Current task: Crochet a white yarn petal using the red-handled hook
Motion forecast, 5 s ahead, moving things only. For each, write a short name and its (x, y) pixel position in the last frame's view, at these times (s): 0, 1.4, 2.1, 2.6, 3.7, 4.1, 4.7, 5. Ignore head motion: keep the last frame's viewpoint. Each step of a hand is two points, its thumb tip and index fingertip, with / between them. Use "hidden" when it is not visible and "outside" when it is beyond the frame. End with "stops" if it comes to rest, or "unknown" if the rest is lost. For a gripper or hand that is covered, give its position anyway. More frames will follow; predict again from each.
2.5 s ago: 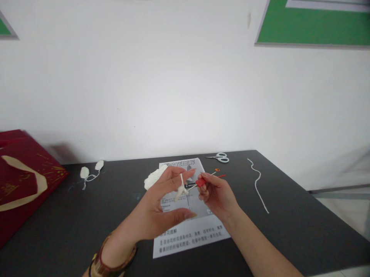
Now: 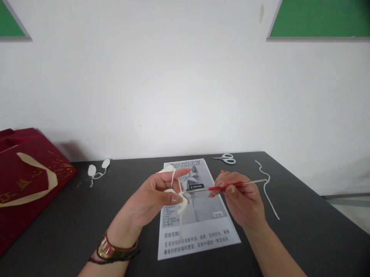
red-handled crochet hook: (227, 187) (206, 178) (202, 195) (208, 181) (223, 187) (226, 195) (202, 203) (213, 190)
white crocheted yarn petal: (182, 204) (195, 187) (193, 182) (194, 190) (196, 209) (191, 203) (187, 182) (189, 177)
left hand: (183, 199)/(188, 172) (192, 187)/(193, 179) (191, 182)/(186, 163) (189, 195)/(192, 171) (192, 210)/(200, 196) (187, 204)/(191, 207) (184, 180)/(183, 169) (183, 177)/(181, 161)
right hand: (228, 185)/(222, 185) (210, 173)/(207, 175) (202, 200)/(195, 191) (214, 174)/(210, 178) (224, 180)/(219, 189) (219, 194)/(213, 198) (200, 209)/(191, 202) (211, 191)/(204, 188)

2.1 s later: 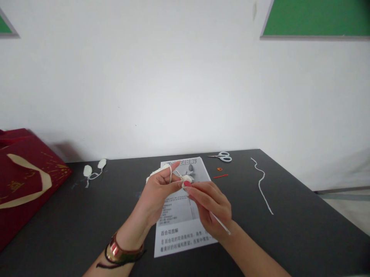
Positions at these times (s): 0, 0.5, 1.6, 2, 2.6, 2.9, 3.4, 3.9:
red-handled crochet hook: (195, 193) (201, 179) (216, 184) (218, 192) (195, 201) (206, 187) (195, 197) (217, 189)
white crocheted yarn petal: (187, 180) (187, 188) (189, 207) (185, 201) (181, 180) (183, 176) (179, 175) (182, 184)
left hand: (184, 180)/(181, 161) (183, 193)/(186, 170) (185, 208)/(193, 193) (181, 202)/(185, 205) (178, 178)/(178, 168) (177, 175)/(175, 160) (174, 175)/(176, 175) (179, 182)/(179, 185)
right hand: (195, 198)/(188, 189) (207, 172)/(203, 176) (216, 178)/(212, 186) (211, 192)/(205, 196) (193, 207)/(184, 200) (204, 188)/(197, 186) (197, 202)/(187, 196) (210, 189)/(203, 187)

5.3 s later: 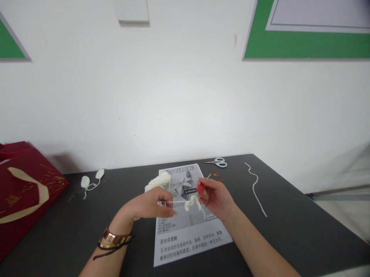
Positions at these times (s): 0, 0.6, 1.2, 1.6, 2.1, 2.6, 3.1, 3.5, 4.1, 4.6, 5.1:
red-handled crochet hook: (201, 188) (201, 186) (197, 181) (195, 181) (195, 182) (198, 194) (208, 188) (210, 188) (200, 182) (198, 180) (201, 192)
white crocheted yarn petal: (193, 202) (191, 198) (185, 189) (182, 185) (182, 184) (181, 188) (175, 191) (173, 198) (180, 196) (185, 187) (182, 188)
left hand: (175, 214)/(171, 214) (180, 205)/(190, 186) (184, 185)/(174, 164) (181, 184)/(162, 165) (179, 185)/(161, 166) (179, 183)/(176, 164) (175, 186)/(172, 163) (173, 192)/(175, 168) (177, 192)/(178, 172) (183, 186)/(180, 169) (178, 184)/(179, 168)
right hand: (200, 179)/(199, 185) (200, 178)/(199, 184) (201, 177)/(198, 178) (201, 177)/(197, 177) (200, 177)/(196, 178) (198, 198)/(190, 191) (205, 187)/(201, 186) (208, 188)/(203, 188) (205, 175)/(202, 177) (204, 176)/(199, 177) (197, 193)/(190, 189)

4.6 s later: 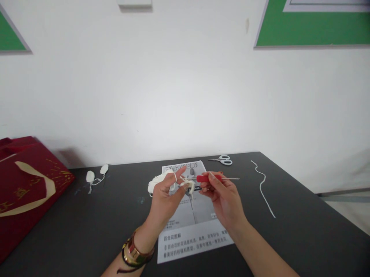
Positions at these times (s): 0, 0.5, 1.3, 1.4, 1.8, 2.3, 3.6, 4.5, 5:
red-handled crochet hook: (204, 178) (208, 192) (217, 185) (218, 185) (204, 181) (203, 182) (201, 184) (202, 198) (203, 183)
white crocheted yarn petal: (190, 185) (187, 186) (176, 199) (176, 200) (184, 197) (186, 194) (193, 194) (188, 184) (187, 192)
left hand: (188, 185)/(184, 167) (183, 183)/(183, 166) (176, 193)/(182, 176) (175, 196)/(183, 177) (183, 194)/(186, 178) (182, 192)/(190, 185) (190, 193)/(190, 165) (186, 183)/(172, 162) (183, 194)/(185, 170)
right hand: (210, 174)/(205, 175) (203, 193)/(197, 189) (218, 183)/(213, 184) (219, 184)/(214, 185) (208, 175)/(205, 177) (205, 176)/(203, 178) (202, 178)/(201, 182) (199, 197)/(192, 189) (207, 179)/(202, 181)

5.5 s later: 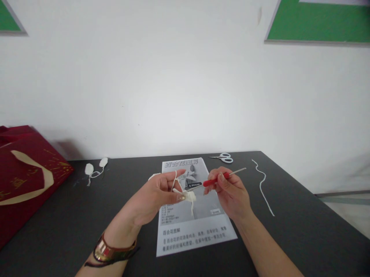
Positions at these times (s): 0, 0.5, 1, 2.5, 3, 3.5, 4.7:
red-handled crochet hook: (216, 180) (221, 186) (215, 196) (198, 198) (208, 194) (220, 183) (202, 177)
white crocheted yarn petal: (190, 196) (189, 195) (187, 187) (186, 178) (185, 176) (186, 189) (190, 180)
left hand: (186, 196)/(186, 170) (187, 195)/(185, 170) (186, 188)/(183, 169) (180, 174)/(170, 155) (182, 175)/(176, 157) (183, 186)/(180, 188) (189, 178)/(178, 158)
right hand: (218, 173)/(214, 179) (218, 182)/(211, 188) (206, 196)/(200, 195) (197, 205)/(188, 198) (207, 197)/(198, 191) (219, 180)/(213, 182) (207, 172)/(204, 173)

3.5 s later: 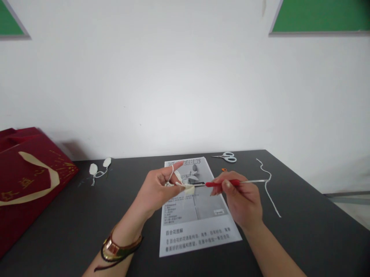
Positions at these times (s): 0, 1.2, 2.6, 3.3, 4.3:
red-handled crochet hook: (224, 183) (204, 177) (218, 183) (222, 184) (207, 175)
white crocheted yarn petal: (188, 189) (192, 181) (186, 180) (180, 193) (193, 181)
left hand: (186, 187)/(182, 189) (191, 179)/(179, 158) (182, 178)/(182, 158) (177, 189)/(186, 167) (187, 182)/(191, 172)
right hand: (223, 180)/(216, 183) (209, 172)/(206, 173) (216, 184)/(211, 180) (220, 182)/(214, 183) (211, 171)/(208, 171)

